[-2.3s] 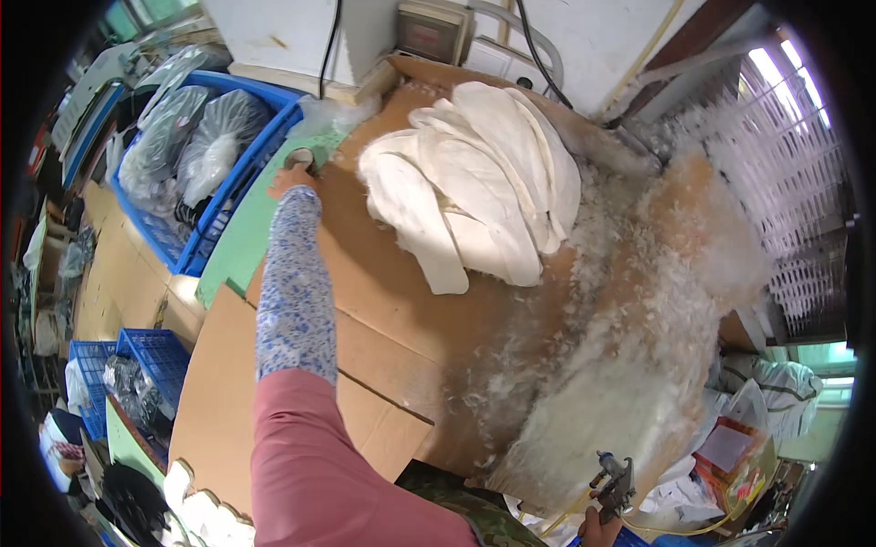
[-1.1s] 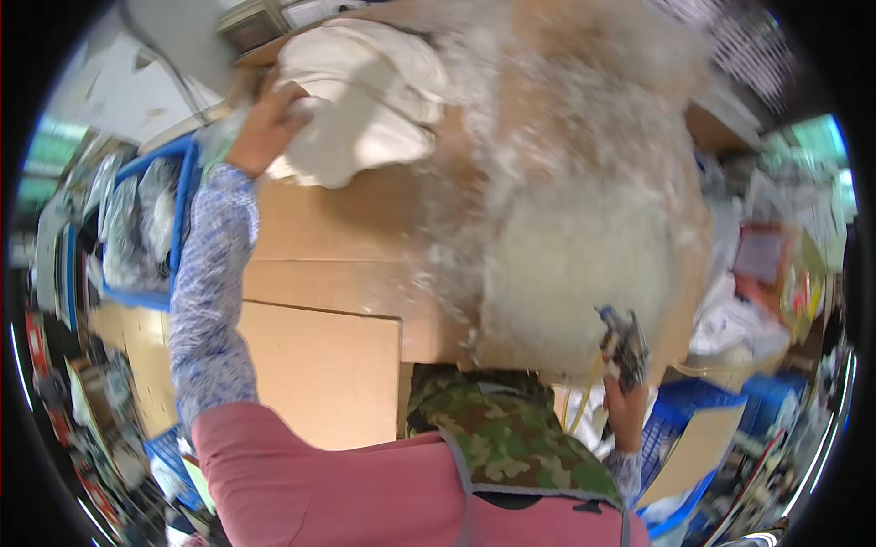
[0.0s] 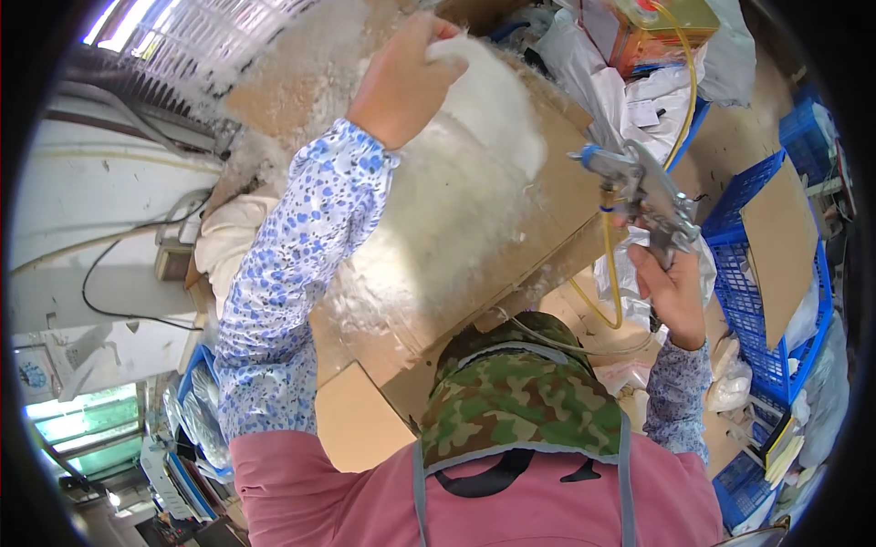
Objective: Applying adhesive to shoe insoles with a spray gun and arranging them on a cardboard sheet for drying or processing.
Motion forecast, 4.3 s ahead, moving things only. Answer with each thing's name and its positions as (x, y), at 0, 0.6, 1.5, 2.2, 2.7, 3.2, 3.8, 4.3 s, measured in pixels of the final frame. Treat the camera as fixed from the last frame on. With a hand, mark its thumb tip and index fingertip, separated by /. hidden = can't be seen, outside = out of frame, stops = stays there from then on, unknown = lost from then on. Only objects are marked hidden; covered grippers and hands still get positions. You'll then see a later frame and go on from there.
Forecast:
metal spray gun with blue nozzle: (649, 194) (534, 258) (451, 311) (476, 297) (497, 276) (548, 241) (545, 245) (551, 240)
white shoe insole: (486, 107) (471, 241) (478, 240) (471, 244) (471, 247) (470, 246) (465, 248) (457, 247)
left hand: (454, 64)/(444, 40) (412, 273)/(401, 262) (421, 296)/(409, 285) (417, 299)/(405, 285) (517, 282)/(518, 255) (524, 263)/(523, 241) (523, 277)/(527, 253) (427, 323)/(428, 301)
right hand: (633, 252)/(626, 226) (546, 300)/(536, 281) (473, 339)/(460, 310) (493, 328)/(485, 304) (510, 310)/(508, 285) (551, 278)/(550, 258) (546, 280)/(548, 260) (552, 277)/(555, 262)

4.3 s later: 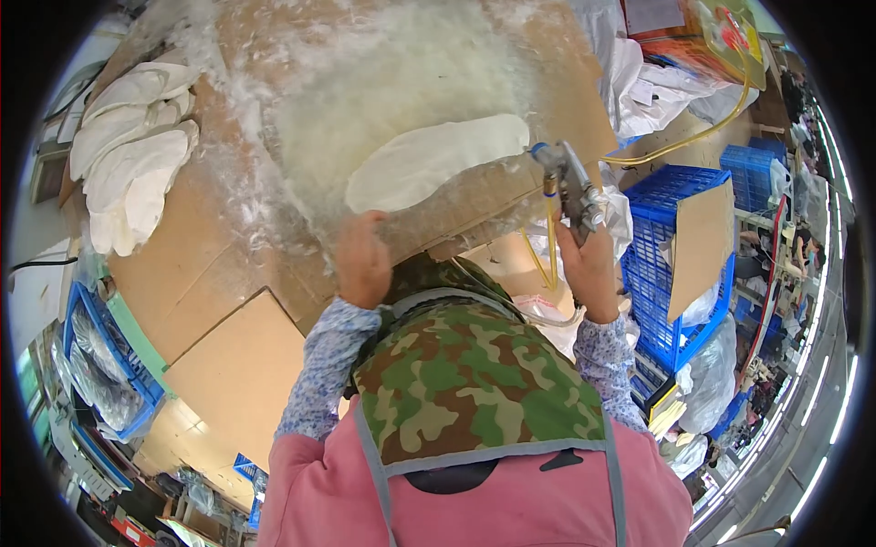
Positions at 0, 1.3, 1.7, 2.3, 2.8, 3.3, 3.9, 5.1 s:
metal spray gun with blue nozzle: (569, 186) (574, 187) (483, 228) (529, 158) (384, 220) (343, 259) (383, 236) (403, 182)
white shoe insole: (437, 156) (432, 155) (443, 151) (242, 330) (259, 444) (256, 459) stops
left hand: (377, 245)/(383, 217) (353, 201)/(342, 184) (369, 196)/(357, 177) (234, 383)/(218, 372) (280, 473)/(271, 478) (264, 455)/(257, 455) (253, 425)/(248, 428) (242, 414)/(238, 416)
right hand: (560, 225)/(565, 210) (565, 224)/(570, 210) (516, 258)/(509, 226) (540, 204)/(527, 178) (434, 259)/(411, 236) (387, 293)/(370, 269) (422, 276)/(404, 251) (441, 223)/(422, 203)

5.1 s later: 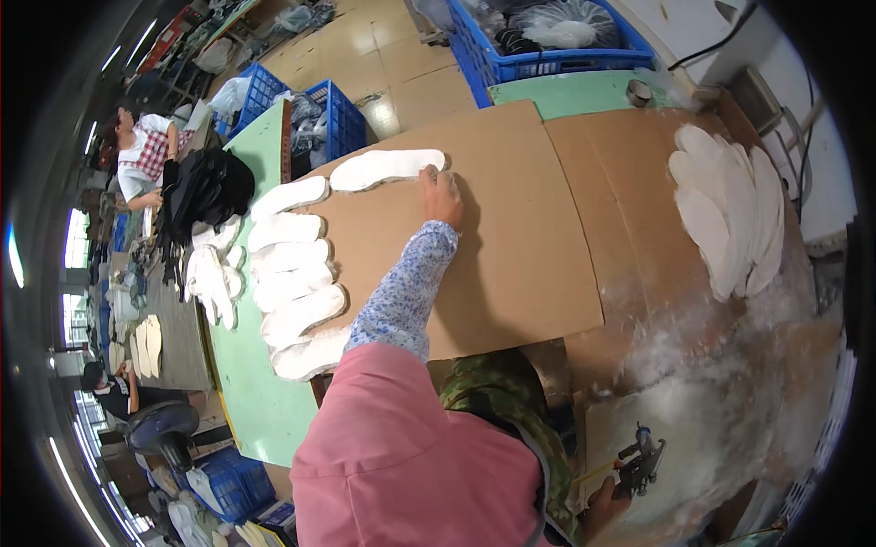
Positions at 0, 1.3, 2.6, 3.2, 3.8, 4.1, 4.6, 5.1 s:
metal spray gun with blue nozzle: (639, 462) (642, 455) (602, 505) outside (597, 523) (608, 485) (608, 482) (614, 503)
white shoe insole: hidden hidden (694, 197) (762, 472) (637, 445) stops
left hand: (449, 181)/(447, 174) (351, 196)/(350, 195) (707, 145)/(711, 135) (773, 457)/(797, 447) (622, 403)/(641, 395) (618, 397)/(635, 387) stops
right hand: (609, 481)/(619, 467) (611, 475)/(620, 460) (574, 510)/(576, 510) outside (572, 530)/(585, 527) (581, 503)/(609, 492) (588, 497)/(603, 492) (593, 510)/(605, 509)

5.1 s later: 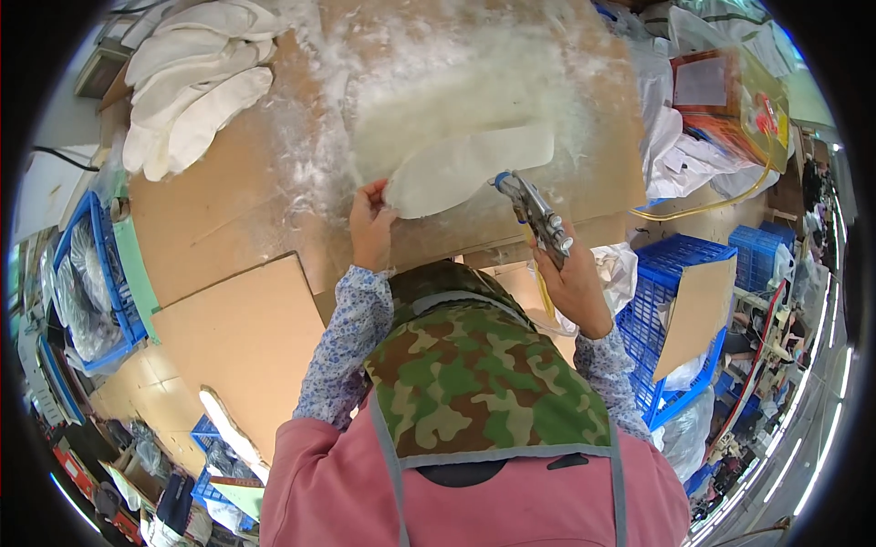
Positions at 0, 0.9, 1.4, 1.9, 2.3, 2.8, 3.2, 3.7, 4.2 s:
metal spray gun with blue nozzle: (535, 215) (588, 199) (521, 221) (470, 250) (552, 199) (518, 165) (453, 169) (466, 177) (513, 177)
white shoe insole: (465, 164) (466, 166) (465, 165) (466, 165) (435, 173) (232, 329) (250, 406) (253, 435) (242, 418)
left hand: (393, 208)/(385, 182) (382, 210)/(378, 190) (389, 209)/(383, 188) (391, 207)/(381, 189) (386, 199)/(376, 177) (250, 380)/(236, 375) (270, 449)/(264, 451) (257, 434)/(252, 429) (226, 351)/(226, 344)
right hand: (539, 251)/(543, 227) (579, 232)/(587, 219) (528, 254)/(533, 234) (497, 291)/(487, 254) (551, 242)/(551, 217) (527, 212)/(515, 192) (480, 218)/(465, 199) (486, 225)/(472, 207) (521, 226)/(522, 207)

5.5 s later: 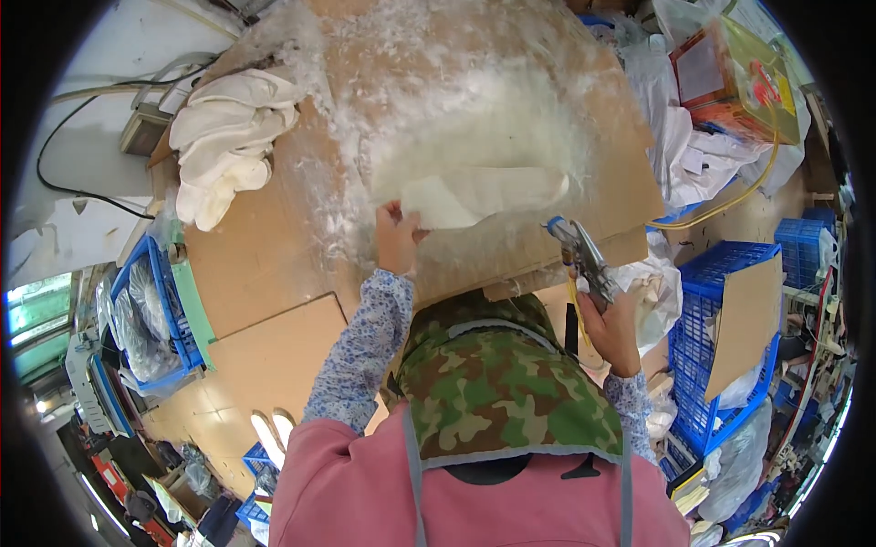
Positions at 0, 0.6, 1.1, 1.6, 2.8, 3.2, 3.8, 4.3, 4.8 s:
metal spray gun with blue nozzle: (583, 257) (555, 249) (491, 267) (475, 274) (550, 242) (578, 234) (524, 240) (561, 219) (477, 224)
white shoe insole: (482, 193) (481, 199) (486, 196) (489, 198) (483, 202) (484, 203) (487, 201) (422, 205) (320, 410)
left hand: (413, 211)/(405, 202) (400, 231)/(400, 221) (409, 230)/(402, 218) (413, 235)/(406, 218) (408, 236)/(404, 221) (406, 236)/(403, 223) (413, 233)/(410, 220) (364, 247)/(359, 234) (344, 456)/(338, 459)
right hand: (583, 299)/(583, 276) (561, 290)/(563, 264) (511, 307)/(504, 269) (494, 304)/(489, 276) (551, 279)/(557, 257) (570, 268)/(580, 249) (535, 276)/(539, 250) (570, 269)/(567, 236) (508, 264)/(489, 238)

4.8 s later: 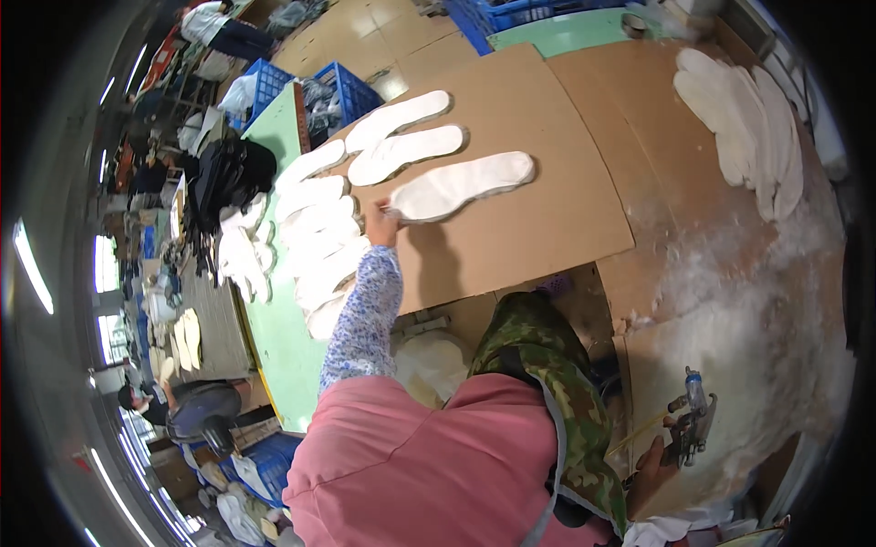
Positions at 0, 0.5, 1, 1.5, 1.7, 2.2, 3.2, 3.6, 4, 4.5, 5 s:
metal spray gun with blue nozzle: (691, 417) (682, 407) (660, 439) (651, 456) (655, 474) (635, 497) (667, 431) (669, 452) (672, 468) (676, 477) (667, 415)
white shoe insole: (461, 185) (444, 179) stops
white shoe insole: hidden hidden (737, 111) (785, 165) (832, 275) (708, 396) (686, 388) (684, 387) (683, 387) (683, 382) (692, 390)
left hand: (396, 210)/(388, 200) (369, 165)/(364, 150) (710, 87)/(709, 84) (781, 129)/(784, 119) unknown
right hand: (660, 440)/(677, 422) (655, 431)/(667, 419) (628, 450)/(640, 450) (625, 464)/(637, 457) (628, 480)/(640, 475) (611, 499)/(624, 493) (643, 446)/(661, 440) (646, 462)/(661, 458) (651, 476)/(664, 475) (658, 480)/(668, 481) (646, 437)/(664, 428)

